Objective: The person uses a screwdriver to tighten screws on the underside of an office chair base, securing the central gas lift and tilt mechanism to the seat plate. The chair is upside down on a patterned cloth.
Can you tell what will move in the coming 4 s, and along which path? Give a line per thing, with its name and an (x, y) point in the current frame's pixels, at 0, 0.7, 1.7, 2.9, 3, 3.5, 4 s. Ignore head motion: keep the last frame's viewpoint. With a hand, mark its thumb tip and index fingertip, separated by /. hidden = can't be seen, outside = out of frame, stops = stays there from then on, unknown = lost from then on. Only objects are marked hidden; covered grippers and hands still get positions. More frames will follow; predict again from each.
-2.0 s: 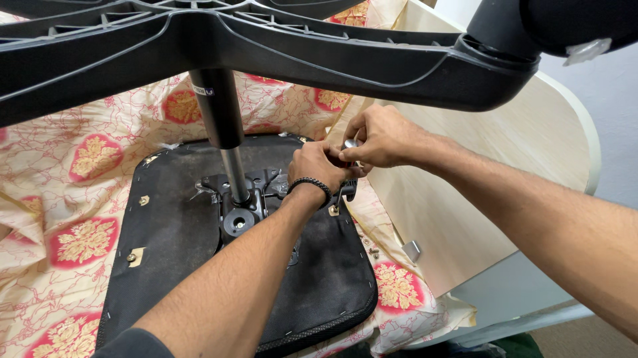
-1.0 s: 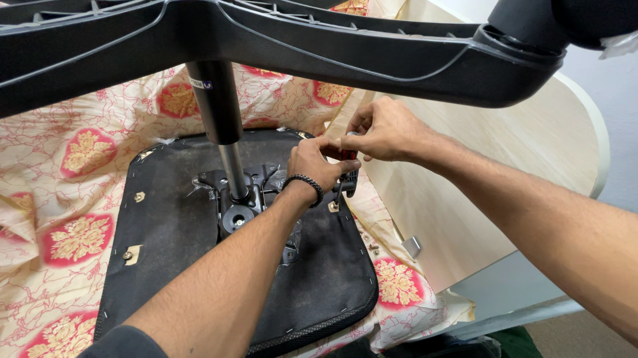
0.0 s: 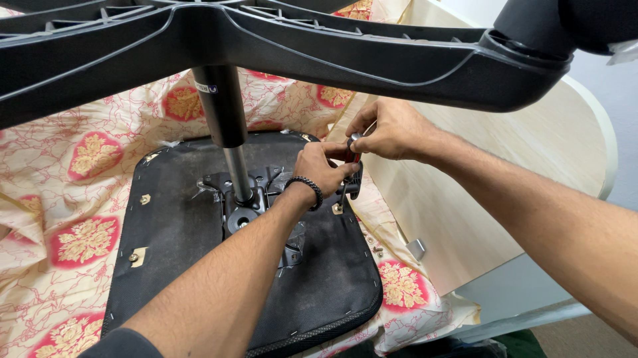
left hand: (359, 167)/(356, 152) (356, 169)/(356, 155) (360, 180)/(341, 165) (362, 171)/(355, 157) stops
right hand: (356, 148)/(353, 137) (354, 152)/(347, 137) (344, 160)/(351, 150) (356, 167)/(350, 149) (355, 166)/(350, 145) (354, 161)/(359, 142) (357, 168)/(350, 153)

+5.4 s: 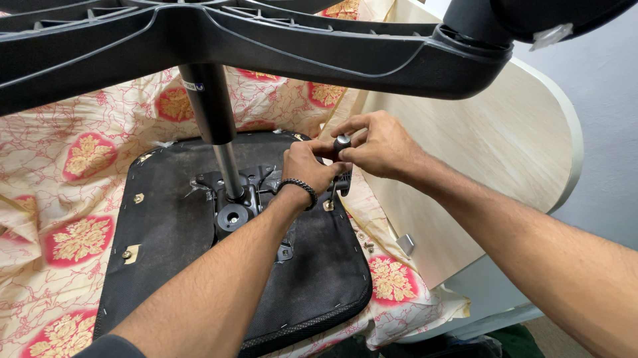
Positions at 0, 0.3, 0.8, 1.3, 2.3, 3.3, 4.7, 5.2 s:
left hand: (349, 165)/(342, 153) (353, 169)/(339, 156) (351, 173)/(330, 161) (351, 168)/(332, 159) (347, 165)/(336, 152) (347, 164)/(341, 155) (345, 161)/(337, 148) (346, 165)/(325, 159)
right hand: (346, 157)/(344, 141) (346, 152)/(349, 139) (338, 153)/(342, 145) (335, 150)/(344, 143) (336, 154)/(345, 140) (334, 152)/(332, 140) (336, 150)/(326, 137) (332, 150)/(346, 138)

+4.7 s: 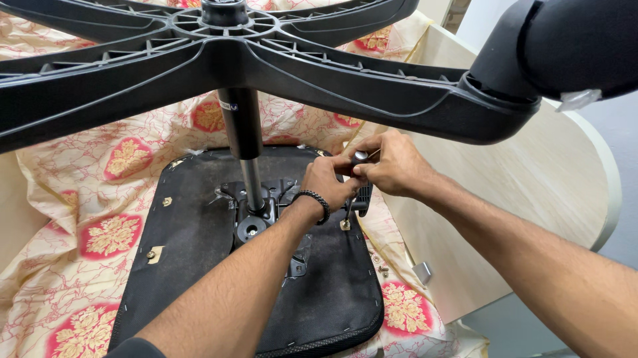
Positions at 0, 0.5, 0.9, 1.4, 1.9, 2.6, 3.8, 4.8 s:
screwdriver with black and red handle: (357, 174) (356, 176) (356, 174) (356, 174) (359, 178) (356, 176) (353, 178) (325, 188)
small metal screw: (345, 224) (345, 224) (348, 223) (347, 222) (350, 223) (350, 223) (351, 224) (343, 238)
left hand: (366, 181)/(359, 168) (366, 186)/(347, 178) (367, 184)/(360, 173) (367, 182)/(360, 173) (374, 191)/(356, 178) (369, 182)/(354, 172) (368, 186)/(349, 176) (337, 181)/(319, 183)
right hand: (357, 171)/(349, 157) (354, 171)/(368, 159) (364, 172)/(348, 159) (363, 171)/(354, 161) (353, 173)/(359, 161) (355, 170)/(363, 160) (354, 174)/(360, 164) (344, 256)/(344, 228)

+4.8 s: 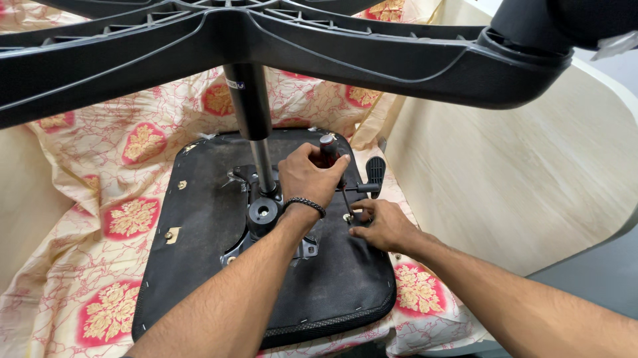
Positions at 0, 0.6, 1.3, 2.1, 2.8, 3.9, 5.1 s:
screwdriver with black and red handle: (334, 164) (320, 167) (318, 175) (332, 181) (323, 187) (341, 191) (353, 133)
small metal screw: (352, 217) (349, 220) (367, 212) (386, 226) (396, 241) hidden hidden
small metal washer: hidden hidden (347, 229) (385, 229) (395, 243) hidden hidden
left hand: (346, 157)/(328, 159) (332, 159)/(313, 162) (331, 174)/(316, 170) (346, 183)/(331, 175) (336, 190)/(319, 183) (353, 203)/(344, 185) (316, 171)/(318, 153)
right hand: (352, 234)/(353, 207) (351, 230)/(349, 215) (366, 218)/(366, 223) (384, 224)/(386, 229) (400, 243)/(398, 235) (339, 194)/(348, 182) (348, 125)/(362, 131)

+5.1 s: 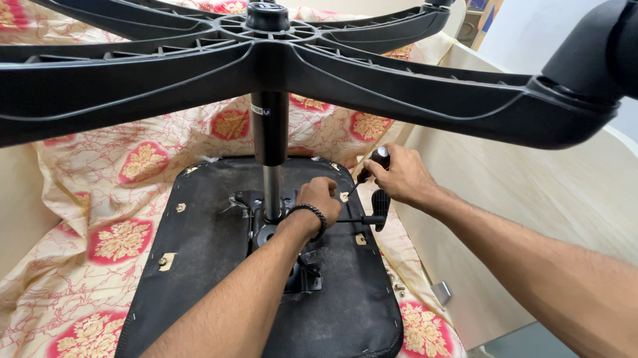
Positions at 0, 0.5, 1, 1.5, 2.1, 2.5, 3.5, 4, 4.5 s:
screwdriver with black and red handle: (371, 167) (364, 169) (359, 168) (356, 164) (356, 163) (350, 163) (353, 166) stops
left hand: (331, 203)/(332, 185) (337, 210)/(332, 202) (337, 208)/(334, 201) (345, 196)/(345, 180) (356, 173)/(355, 165) (360, 170)/(359, 160) (360, 174)/(350, 165) (359, 171)/(353, 163) (359, 173)/(363, 166)
right hand: (367, 160)/(379, 165) (364, 160)/(376, 165) (360, 165)/(368, 161) (352, 163)/(360, 157) (351, 154)/(372, 150) (348, 165)/(361, 155) (351, 166)/(368, 157) (351, 154)/(371, 155) (352, 152)/(378, 144)

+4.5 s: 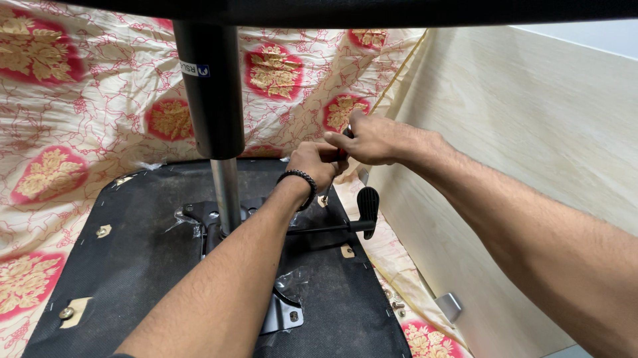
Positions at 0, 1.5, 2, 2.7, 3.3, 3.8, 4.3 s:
left hand: (343, 166)/(347, 157) (351, 167)/(341, 150) (350, 166)/(343, 152) (348, 167)/(345, 161) (355, 159)/(348, 145) (349, 158)/(343, 147) (346, 165)/(333, 153)
right hand: (334, 138)/(365, 128) (341, 154)/(356, 139) (347, 156)/(355, 148) (347, 149)/(355, 142) (346, 154)/(352, 143) (335, 142)/(351, 133) (333, 145)/(357, 146)

